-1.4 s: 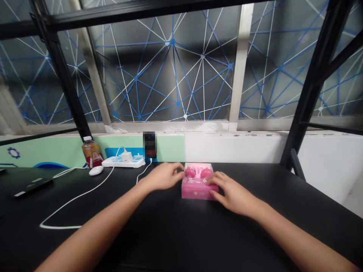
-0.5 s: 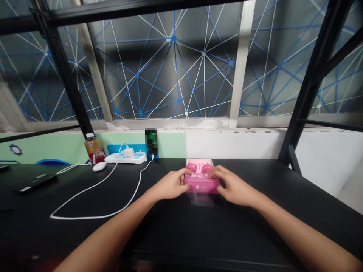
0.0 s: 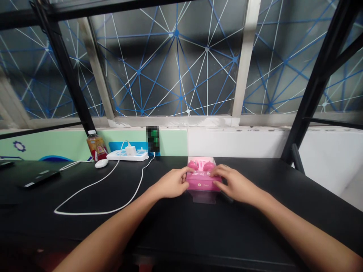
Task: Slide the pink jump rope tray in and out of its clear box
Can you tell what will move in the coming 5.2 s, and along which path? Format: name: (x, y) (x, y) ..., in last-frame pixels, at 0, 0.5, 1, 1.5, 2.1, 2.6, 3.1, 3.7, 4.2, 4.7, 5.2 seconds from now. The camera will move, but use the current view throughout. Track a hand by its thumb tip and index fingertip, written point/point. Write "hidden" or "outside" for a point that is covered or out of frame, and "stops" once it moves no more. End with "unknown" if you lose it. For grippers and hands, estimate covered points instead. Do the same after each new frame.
pink jump rope on cardboard tray: (202, 174) (203, 171) (203, 171) (203, 171) (203, 171) (203, 171) (203, 171) (204, 174) (204, 179) (205, 183) (202, 190)
clear plastic box: (202, 174) (203, 171) (203, 171) (203, 171) (203, 171) (203, 171) (203, 171) (204, 174) (204, 173) (204, 164) (201, 155)
left hand: (185, 183)/(195, 174) (155, 154)/(156, 153) (152, 159)/(154, 151) (155, 158)/(155, 151) (154, 155)/(154, 147) (152, 152)/(149, 144) (183, 165)/(184, 163) (191, 185)/(198, 172) (196, 180)/(197, 172) (198, 163)/(193, 162) (193, 156)/(190, 153)
right hand: (217, 182)/(211, 178) (218, 179)/(211, 177) (217, 179)/(211, 177) (217, 178)/(211, 176) (218, 178)/(212, 176) (218, 178)/(212, 175) (220, 179)/(213, 176) (218, 180)/(213, 178) (221, 203)/(210, 181) (227, 219)/(227, 227) (232, 243)/(213, 235)

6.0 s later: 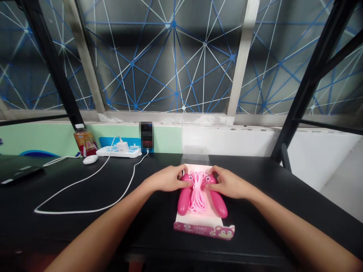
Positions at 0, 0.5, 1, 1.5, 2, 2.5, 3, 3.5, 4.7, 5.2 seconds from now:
pink jump rope on cardboard tray: (199, 198) (200, 203) (200, 198) (197, 199) (199, 202) (199, 198) (197, 185) (198, 183) (198, 169) (198, 169)
clear plastic box: (196, 158) (196, 158) (196, 158) (196, 158) (197, 161) (195, 163) (197, 165) (199, 167) stops
left hand: (191, 185)/(187, 177) (189, 189)/(187, 181) (191, 184)/(187, 178) (195, 183)/(191, 177) (183, 163)/(188, 157) (186, 168)/(186, 165) (183, 170)/(191, 167) (182, 173)/(193, 170) (189, 179)/(193, 170) (184, 179)/(190, 171)
right hand: (207, 186)/(210, 178) (209, 186)/(206, 183) (210, 179)/(207, 180) (195, 219)/(188, 195) (197, 226)/(187, 204) (197, 216)/(188, 198) (194, 193)/(190, 179) (200, 245)/(189, 223) (211, 179)/(209, 173) (214, 183)/(208, 172)

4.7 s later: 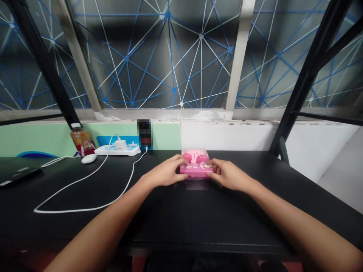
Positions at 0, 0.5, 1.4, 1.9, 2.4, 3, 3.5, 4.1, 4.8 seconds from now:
pink jump rope on cardboard tray: (196, 164) (196, 164) (195, 163) (196, 165) (195, 165) (196, 165) (196, 166) (196, 167) (196, 176)
left hand: (187, 174)/(190, 165) (181, 175)/(188, 167) (186, 173)/(189, 164) (183, 177)/(194, 166) (185, 174)/(192, 167) (180, 174)/(192, 166) (188, 169)/(194, 167) (188, 166)/(193, 168) (189, 165)/(187, 160)
right hand: (209, 173)/(207, 167) (212, 177)/(206, 167) (207, 183)/(205, 178) (209, 175)/(205, 169) (209, 173)/(201, 164) (213, 175)/(201, 164) (210, 171)/(203, 166) (210, 178)/(203, 165) (214, 211)/(198, 213)

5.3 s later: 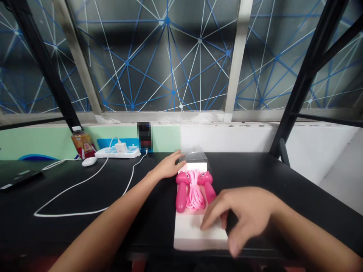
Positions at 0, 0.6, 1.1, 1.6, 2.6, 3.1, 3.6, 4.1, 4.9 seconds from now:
pink jump rope on cardboard tray: (196, 198) (195, 195) (197, 197) (196, 196) (193, 194) (194, 190) (196, 187) (198, 181) (195, 173)
clear plastic box: (194, 160) (193, 159) (193, 159) (193, 159) (190, 161) (189, 161) (193, 162) (197, 165) (194, 168)
left hand: (185, 163)/(186, 155) (188, 180)/(184, 178) (186, 183)/(184, 178) (188, 182)/(183, 177) (178, 167)/(180, 161) (175, 167)/(181, 164) (179, 168)/(185, 166) (184, 173)/(191, 166) (185, 169)/(188, 171)
right hand: (232, 259)/(202, 233) (202, 181)/(204, 175) (204, 180)/(203, 178) (203, 178)/(204, 176) (198, 206)/(185, 199) (199, 199)/(186, 193) (199, 196)/(188, 188) (200, 257)/(187, 232) (207, 184)/(202, 166)

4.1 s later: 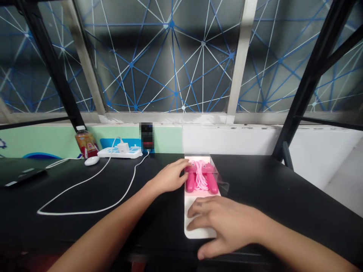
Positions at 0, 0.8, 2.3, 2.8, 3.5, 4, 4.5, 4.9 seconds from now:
pink jump rope on cardboard tray: (201, 183) (197, 175) (195, 168) (196, 168) (197, 170) (197, 171) (196, 176) (195, 189)
left hand: (186, 174)/(193, 168) (187, 170)/(190, 173) (188, 178)/(192, 173) (187, 177)/(193, 171) (181, 177)/(191, 172) (187, 174)/(193, 173) (189, 177)/(191, 173) (189, 167)/(186, 163)
right hand: (203, 260)/(189, 235) (209, 186)/(204, 168) (207, 186)/(207, 182) (209, 177)/(202, 169) (216, 180)/(202, 169) (210, 175)/(202, 171) (207, 205)/(198, 200) (214, 233)/(198, 239)

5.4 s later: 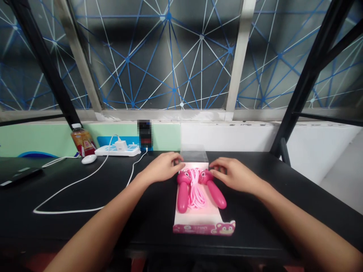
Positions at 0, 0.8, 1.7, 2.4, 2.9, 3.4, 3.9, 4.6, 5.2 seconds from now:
pink jump rope on cardboard tray: (197, 195) (196, 195) (195, 193) (196, 181) (196, 175) (195, 167) stops
clear plastic box: (195, 157) (195, 157) (192, 158) (196, 162) (197, 164) stops
left hand: (185, 165)/(184, 163) (188, 178)/(182, 176) (181, 165)/(184, 160) (181, 170)/(189, 167) (182, 169)/(190, 169) (181, 167)/(187, 170) (186, 173)/(188, 168) (182, 174)/(189, 168) (183, 174)/(189, 167)
right hand: (211, 171)/(210, 170) (204, 177)/(206, 173) (196, 205)/(185, 196) (197, 187)/(188, 178) (194, 223)/(187, 206) (208, 181)/(200, 168) (208, 175)/(205, 168) (210, 175)/(205, 170) (208, 177)/(206, 175)

